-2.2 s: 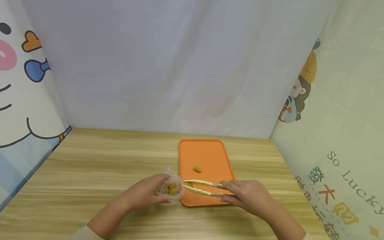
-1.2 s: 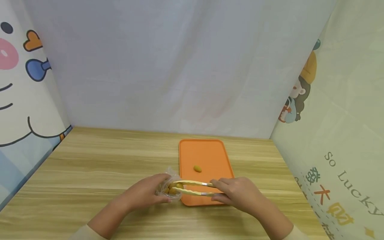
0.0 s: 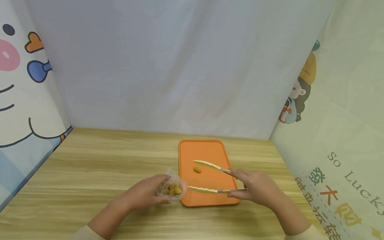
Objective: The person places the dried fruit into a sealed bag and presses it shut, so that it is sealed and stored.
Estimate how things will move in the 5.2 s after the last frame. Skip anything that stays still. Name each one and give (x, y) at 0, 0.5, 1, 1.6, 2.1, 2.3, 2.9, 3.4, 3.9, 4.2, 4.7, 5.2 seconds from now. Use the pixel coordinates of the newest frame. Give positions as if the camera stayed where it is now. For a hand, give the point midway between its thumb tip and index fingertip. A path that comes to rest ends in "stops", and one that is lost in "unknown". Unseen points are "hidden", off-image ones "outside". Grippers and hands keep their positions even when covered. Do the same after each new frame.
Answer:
yellow-tipped metal tongs: (222, 181) (228, 177) (230, 177) (227, 179) stops

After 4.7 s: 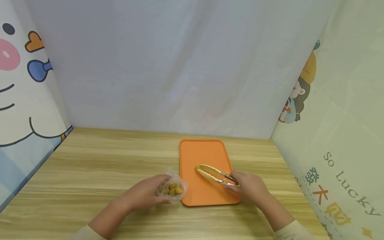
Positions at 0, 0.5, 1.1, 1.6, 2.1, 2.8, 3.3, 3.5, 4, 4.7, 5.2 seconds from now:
yellow-tipped metal tongs: (223, 179) (224, 179) (225, 180) (225, 181) (226, 182) (226, 184) (226, 185) (225, 186) (224, 187) (219, 189) (214, 189)
yellow dried fruit: (199, 167) (199, 168) (200, 168) (199, 169) (199, 171) (199, 172) (197, 174) (196, 175) (194, 177) (187, 180) (182, 182)
right hand: (226, 183) (227, 183) (228, 184) (229, 185) (230, 186) (230, 186) (230, 187) (229, 188) (227, 189) (223, 190) (218, 190)

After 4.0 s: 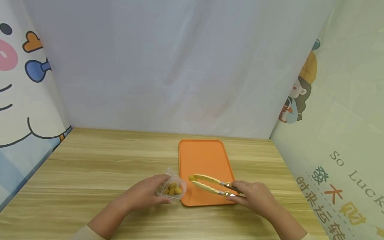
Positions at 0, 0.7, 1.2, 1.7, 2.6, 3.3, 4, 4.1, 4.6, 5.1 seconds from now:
yellow-tipped metal tongs: (223, 189) (218, 190) (213, 190) (209, 192) (223, 195) (257, 175) (264, 178) stops
clear zip bag of dried fruit: (173, 189) (173, 188) (173, 189) (173, 189) (173, 189) (173, 190) (175, 190) (175, 188) (171, 182) (173, 174)
yellow dried fruit: (192, 178) (185, 182) (179, 184) (175, 187) hidden hidden hidden hidden hidden hidden
left hand: (170, 185) (171, 186) (171, 187) (171, 187) (171, 186) (171, 187) (173, 187) (173, 185) (169, 175) (168, 167)
right hand: (225, 190) (221, 192) (216, 191) (213, 193) (224, 194) (252, 175) (262, 180) (261, 182) (259, 183) (262, 179)

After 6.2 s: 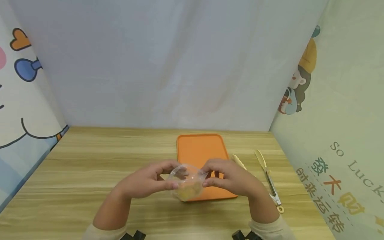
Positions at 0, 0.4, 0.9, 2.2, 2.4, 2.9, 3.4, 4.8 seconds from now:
clear zip bag of dried fruit: (188, 183) (188, 183) (202, 185) (208, 177) (208, 179) (205, 177) (199, 177) (182, 182)
left hand: (180, 173) (181, 173) (189, 181) (185, 196) (186, 194) (185, 166) (177, 165) (157, 161)
right hand: (200, 177) (203, 176) (215, 169) (232, 160) (230, 163) (218, 162) (214, 161) (196, 203)

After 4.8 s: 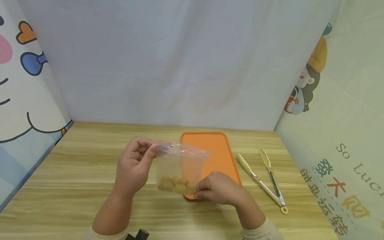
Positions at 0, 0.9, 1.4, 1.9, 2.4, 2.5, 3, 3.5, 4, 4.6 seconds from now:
clear zip bag of dried fruit: (180, 170) (186, 177) (185, 182) (194, 192) (192, 201) (192, 201) (191, 206) (192, 203) stops
left hand: (156, 146) (166, 151) (171, 156) (171, 172) (175, 178) (175, 180) (179, 187) (174, 183) (174, 179) (172, 179)
right hand: (194, 193) (201, 198) (207, 179) (216, 184) (210, 182) (209, 180) (192, 182) (209, 180) (209, 182) (213, 181)

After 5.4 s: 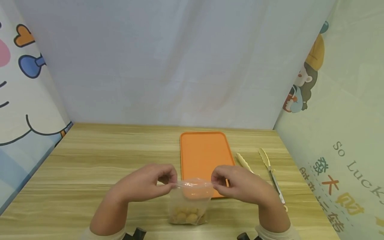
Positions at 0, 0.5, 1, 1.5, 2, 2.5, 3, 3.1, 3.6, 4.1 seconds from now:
left hand: (174, 182) (175, 182) (175, 181) (178, 182) (178, 183) (181, 183) (180, 183) (180, 182) (182, 183) (183, 183)
right hand: (210, 182) (209, 182) (209, 182) (206, 182) (207, 183) (203, 184) (203, 184) stops

